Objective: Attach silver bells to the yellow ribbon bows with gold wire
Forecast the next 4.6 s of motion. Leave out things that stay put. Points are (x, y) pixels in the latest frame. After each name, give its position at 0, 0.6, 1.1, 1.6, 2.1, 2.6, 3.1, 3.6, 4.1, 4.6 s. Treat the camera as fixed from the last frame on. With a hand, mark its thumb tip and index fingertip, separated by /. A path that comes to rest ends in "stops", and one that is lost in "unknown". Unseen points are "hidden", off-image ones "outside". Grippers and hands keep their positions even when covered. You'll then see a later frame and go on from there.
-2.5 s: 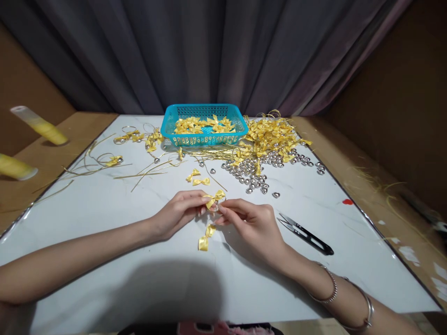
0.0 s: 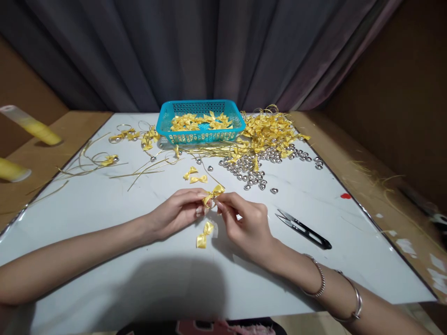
yellow ribbon bow with gold wire and silver bell: (213, 195) (212, 195) (208, 194) (210, 197) (204, 206) (202, 206) (205, 208) (208, 210) (210, 215) (212, 214)
left hand: (208, 196)/(206, 203) (209, 197)/(207, 203) (207, 194)/(203, 204) (208, 196)/(205, 206) (209, 204)/(207, 214) (207, 206)/(205, 214) (210, 207)/(204, 216) (210, 208)/(205, 218) (209, 217)/(210, 225) (211, 214)/(203, 227)
right hand: (225, 204)/(214, 206) (224, 205)/(214, 204) (221, 207)/(219, 205) (233, 194)/(229, 183) (204, 202)/(221, 208) (206, 202)/(218, 212) (219, 176)/(236, 191) (209, 204)/(213, 210) (214, 216)/(218, 207) (217, 214)/(221, 205)

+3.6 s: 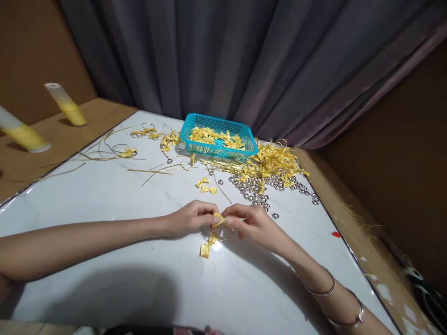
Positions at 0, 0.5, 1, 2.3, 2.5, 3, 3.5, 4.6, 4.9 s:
yellow ribbon bow with gold wire and silver bell: (221, 221) (222, 226) (223, 225) (222, 232) (223, 235) (223, 241) (223, 244) (223, 227) (224, 222)
left hand: (223, 220)/(215, 228) (221, 227)/(218, 235) (222, 225)/(211, 236) (221, 231)/(211, 240) (220, 232)/(212, 242) (220, 239)/(214, 248) (219, 241)/(212, 251) (223, 225)/(222, 234) (224, 221)/(215, 233)
right hand: (224, 216)/(223, 221) (228, 228)/(231, 220) (230, 226)/(233, 219) (224, 236)/(229, 232) (227, 232)/(226, 221) (222, 234)/(221, 242) (221, 238)/(220, 242) (233, 215)/(222, 209) (236, 212)/(230, 209)

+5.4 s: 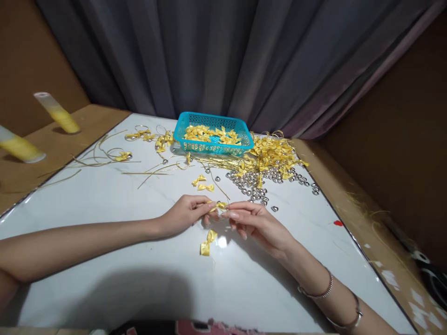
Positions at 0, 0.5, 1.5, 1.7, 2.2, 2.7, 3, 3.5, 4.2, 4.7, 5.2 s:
yellow ribbon bow with gold wire and silver bell: (219, 206) (218, 198) (226, 202) (227, 202) stops
left hand: (216, 205)/(215, 219) (216, 199)/(218, 210) (223, 207)/(228, 214) (224, 209)/(229, 213) (224, 209)/(225, 219) (225, 211)/(226, 219) (224, 211)/(223, 223) (225, 211)/(222, 223) (224, 212)/(220, 224) (223, 210)/(223, 221) (226, 211)/(224, 221)
right hand: (229, 214)/(225, 210) (226, 214)/(226, 214) (226, 212)/(220, 214) (226, 212)/(220, 215) (227, 213)/(224, 217) (231, 214)/(229, 213) (233, 214)/(231, 213) (234, 212)/(232, 212) (233, 226)/(235, 225) (224, 218)/(234, 217) (227, 219)/(233, 228)

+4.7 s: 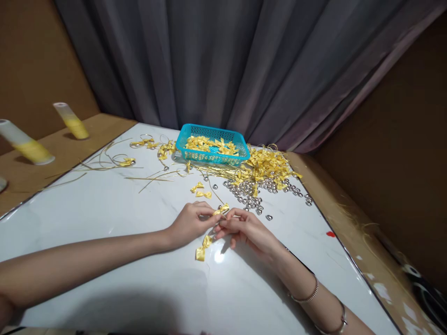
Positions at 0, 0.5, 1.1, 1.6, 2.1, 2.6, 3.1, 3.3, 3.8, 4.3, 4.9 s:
yellow ribbon bow with gold wire and silver bell: (221, 210) (222, 211) (221, 214) stops
left hand: (219, 215)/(219, 226) (222, 216)/(219, 226) (220, 218)/(216, 229) (220, 218)/(218, 228) (220, 218)/(217, 229) (220, 218)/(216, 229) (215, 220)/(212, 231) (215, 221)/(211, 231) (217, 224)/(215, 232) stops
right hand: (220, 222)/(229, 223) (222, 224)/(228, 233) (231, 221)/(227, 225) (231, 224)/(221, 227) (231, 221)/(223, 224) (229, 222)/(223, 224) (227, 219)/(220, 212) (225, 220)/(220, 216) (225, 217)/(224, 222) (225, 216)/(224, 220) (228, 219)/(223, 223)

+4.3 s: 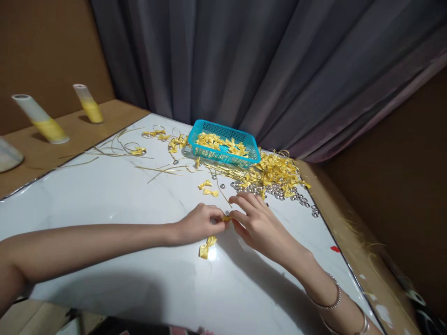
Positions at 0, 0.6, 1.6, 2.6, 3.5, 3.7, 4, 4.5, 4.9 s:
yellow ribbon bow with gold wire and silver bell: (226, 218) (228, 218) (229, 220) (230, 214) (231, 208) (230, 207) (232, 209) stops
left hand: (222, 224)/(220, 231) (225, 223)/(221, 233) (227, 223)/(225, 233) (230, 220)/(229, 228) (231, 214)/(231, 220) (231, 214)/(232, 217) (232, 216)/(231, 224) (232, 217)/(229, 227) (231, 217)/(228, 228)
right hand: (233, 218)/(231, 221) (237, 220)/(230, 224) (240, 220)/(233, 224) (249, 221)/(244, 224) (238, 228)/(233, 231) (231, 230)/(226, 234) (231, 220)/(228, 232) (229, 221)/(227, 237) (238, 219)/(239, 218)

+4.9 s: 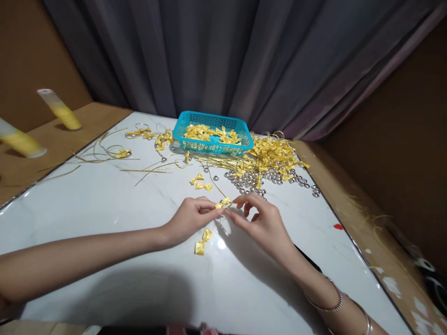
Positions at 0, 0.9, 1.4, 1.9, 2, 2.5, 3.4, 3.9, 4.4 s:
yellow ribbon bow with gold wire and silver bell: (223, 204) (222, 213) (225, 214) (225, 215) (225, 216) (226, 215) (225, 217) (226, 223) (227, 223)
left hand: (224, 210)/(222, 221) (223, 218)/(223, 228) (225, 221)/(226, 228) (224, 221)/(224, 229) (224, 222)/(224, 229) (224, 223)/(224, 230) (222, 224)/(223, 232) (225, 229)/(225, 237) (224, 229)/(223, 239)
right hand: (231, 211)/(233, 209) (233, 212)/(225, 213) (235, 215)/(231, 217) (235, 217)/(228, 220) (235, 216)/(228, 220) (235, 221)/(231, 218) (231, 217)/(229, 224) (236, 220)/(231, 229) (237, 223)/(233, 233)

